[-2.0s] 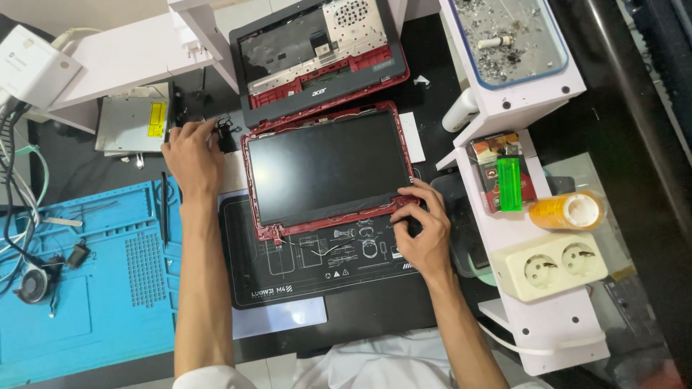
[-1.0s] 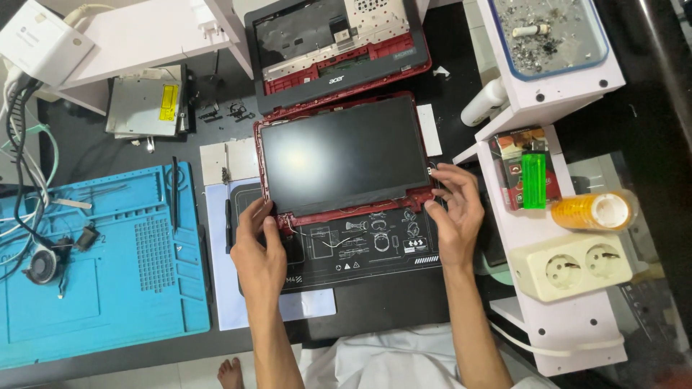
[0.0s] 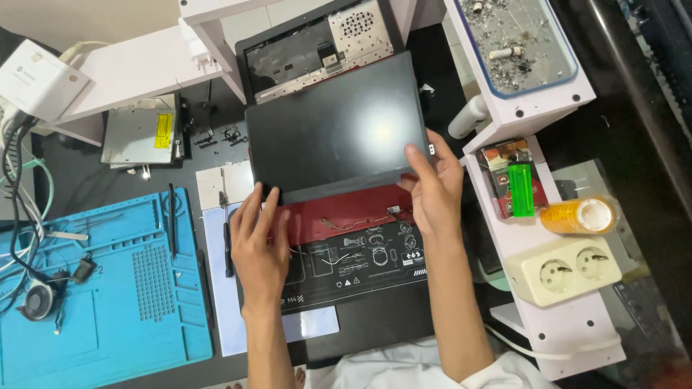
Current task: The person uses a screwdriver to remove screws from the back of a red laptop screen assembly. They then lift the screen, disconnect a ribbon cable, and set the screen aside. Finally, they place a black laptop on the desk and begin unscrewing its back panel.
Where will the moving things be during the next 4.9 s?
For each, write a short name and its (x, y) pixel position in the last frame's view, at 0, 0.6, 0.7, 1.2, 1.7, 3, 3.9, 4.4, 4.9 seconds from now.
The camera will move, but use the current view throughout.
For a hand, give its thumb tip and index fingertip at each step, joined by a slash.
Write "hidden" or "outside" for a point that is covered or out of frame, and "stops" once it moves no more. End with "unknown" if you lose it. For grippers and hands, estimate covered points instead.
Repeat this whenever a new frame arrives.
black LCD screen panel: (337, 128) (319, 47) (317, 49) (317, 54) (313, 61) stops
thin white antenna wire: (299, 254) (299, 254) (299, 254) (299, 254) (299, 254) (287, 221) (281, 219) (258, 243) (269, 248)
left hand: (284, 214)/(275, 191) (262, 122)/(253, 105) (263, 121)/(253, 105) (251, 130)/(253, 113) (252, 223)/(253, 212) (255, 227)/(258, 218) (272, 229)/(269, 224) (246, 236)/(245, 233) (270, 237)/(268, 232)
right hand: (411, 147)/(412, 130) (390, 47)/(384, 39) (385, 50)/(380, 38) (377, 65)/(394, 34) (291, 254)/(301, 229) (294, 216)/(298, 212) (292, 213)/(299, 208) (288, 224)/(292, 221) (287, 231)/(285, 214)

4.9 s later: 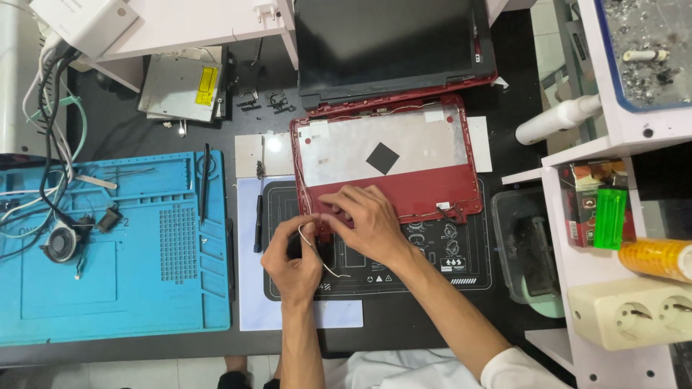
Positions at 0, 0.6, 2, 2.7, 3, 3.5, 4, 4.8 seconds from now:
thin white antenna wire: (305, 234) (320, 235) (339, 205) (335, 198) (339, 174) (336, 171) (334, 171) (330, 165)
left hand: (308, 223)/(306, 218) (328, 224)/(329, 216) (290, 148)/(290, 148) (294, 145)/(293, 147) (287, 141)/(286, 148) (287, 126)/(285, 131) (276, 122)/(277, 128) (271, 115)/(279, 123)
right hand: (324, 219)/(324, 200) (342, 216)/(319, 196) (331, 200)/(318, 184) (333, 200)/(324, 186) (331, 191)/(325, 158) (328, 190)/(316, 154) stops

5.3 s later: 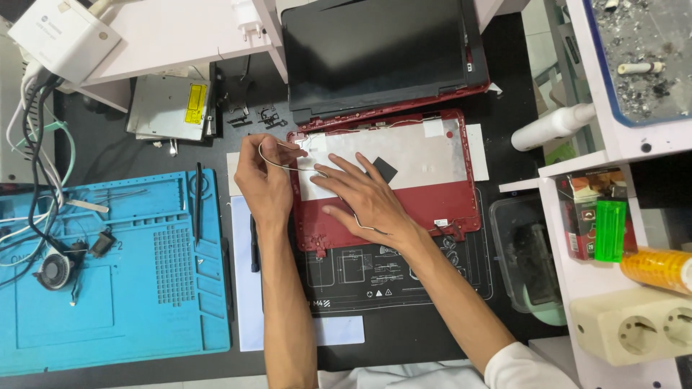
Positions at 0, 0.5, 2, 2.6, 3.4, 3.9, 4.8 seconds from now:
thin white antenna wire: (315, 171) (314, 165) (333, 159) (335, 145) (342, 155) (337, 173) (341, 214)
left hand: (269, 138)/(278, 144) (264, 136)/(276, 140) (301, 146)/(296, 145) (295, 148)/(291, 147) (316, 142)/(310, 138) (320, 148)/(318, 146) (312, 178)/(335, 195)
right hand: (325, 213)/(313, 181) (344, 193)/(327, 184) (341, 192)/(332, 188) (339, 192)/(330, 190) (336, 195)/(331, 193) (331, 209)/(328, 198) (361, 176)/(351, 164)

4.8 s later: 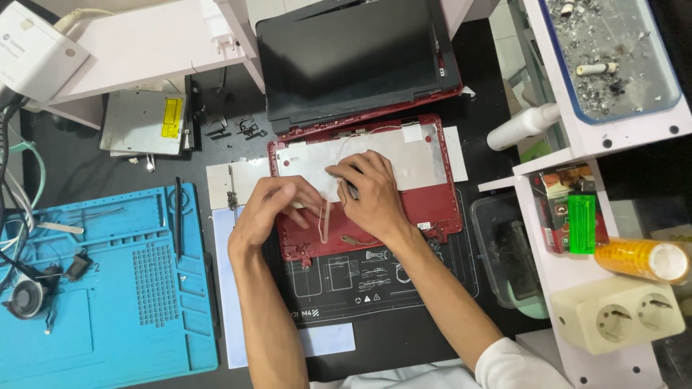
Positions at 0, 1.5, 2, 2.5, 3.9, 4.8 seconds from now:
thin white antenna wire: (323, 220) (333, 221) (325, 211) (333, 217) (331, 257) (370, 249)
left hand: (292, 187)/(316, 202) (332, 163)/(339, 149) (340, 167)/(343, 164) (347, 176)/(350, 173) (319, 155)/(320, 152) (387, 194)/(384, 183)
right hand: (341, 182)/(331, 171) (366, 173)/(356, 154) (362, 173)/(353, 141) (361, 183)/(362, 142) (387, 162)/(392, 126) (436, 251)/(444, 232)

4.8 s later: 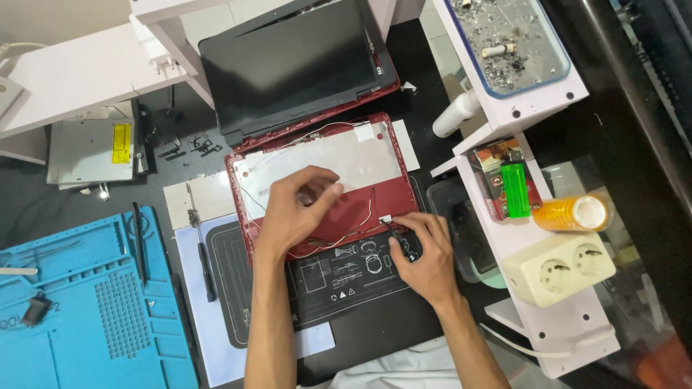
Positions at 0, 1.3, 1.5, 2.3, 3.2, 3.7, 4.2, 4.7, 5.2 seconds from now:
thin white antenna wire: (330, 244) (332, 230) (328, 217) (328, 221) (371, 206) (343, 229) stops
display ribbon cable with connector: (351, 234) (343, 241) (339, 241) (341, 243) (365, 211) (371, 213) (384, 232) (397, 223) (387, 223)
left hand: (338, 189)/(336, 179) (333, 243)/(337, 226) (331, 231)/(333, 223) (335, 234)/(335, 223) (366, 217)/(360, 219) (362, 204)/(366, 203) (377, 226)/(380, 228) (365, 209)/(375, 209) (381, 229)/(377, 238)
right hand: (394, 238)/(398, 218) (351, 241)/(356, 230) (354, 241)/(357, 232) (357, 231)/(360, 227) (365, 232)/(376, 212) (396, 228)/(392, 206) (410, 233)/(412, 223) (421, 221)/(413, 209) (412, 221)/(411, 202)

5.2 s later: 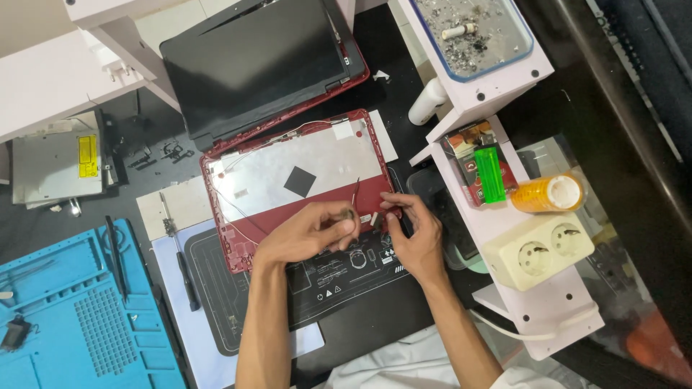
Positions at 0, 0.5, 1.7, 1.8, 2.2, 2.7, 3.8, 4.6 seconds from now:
display ribbon cable with connector: (362, 219) (358, 216) (327, 210) (320, 206) (307, 208) (239, 197) (232, 210) (251, 190)
left hand: (357, 226)/(354, 236) (352, 212)/(346, 203) (335, 207)/(329, 212) (328, 201)/(324, 209) (321, 208)/(315, 214) (236, 180)/(246, 195) (281, 268)/(292, 268) (283, 190)/(274, 184)
right hand: (390, 216)/(387, 196) (388, 216)/(386, 198) (386, 218)/(391, 193) (386, 219)/(390, 195) (386, 218)/(388, 198) (387, 218)/(385, 200) (332, 146)/(337, 133) (330, 135)/(335, 133)

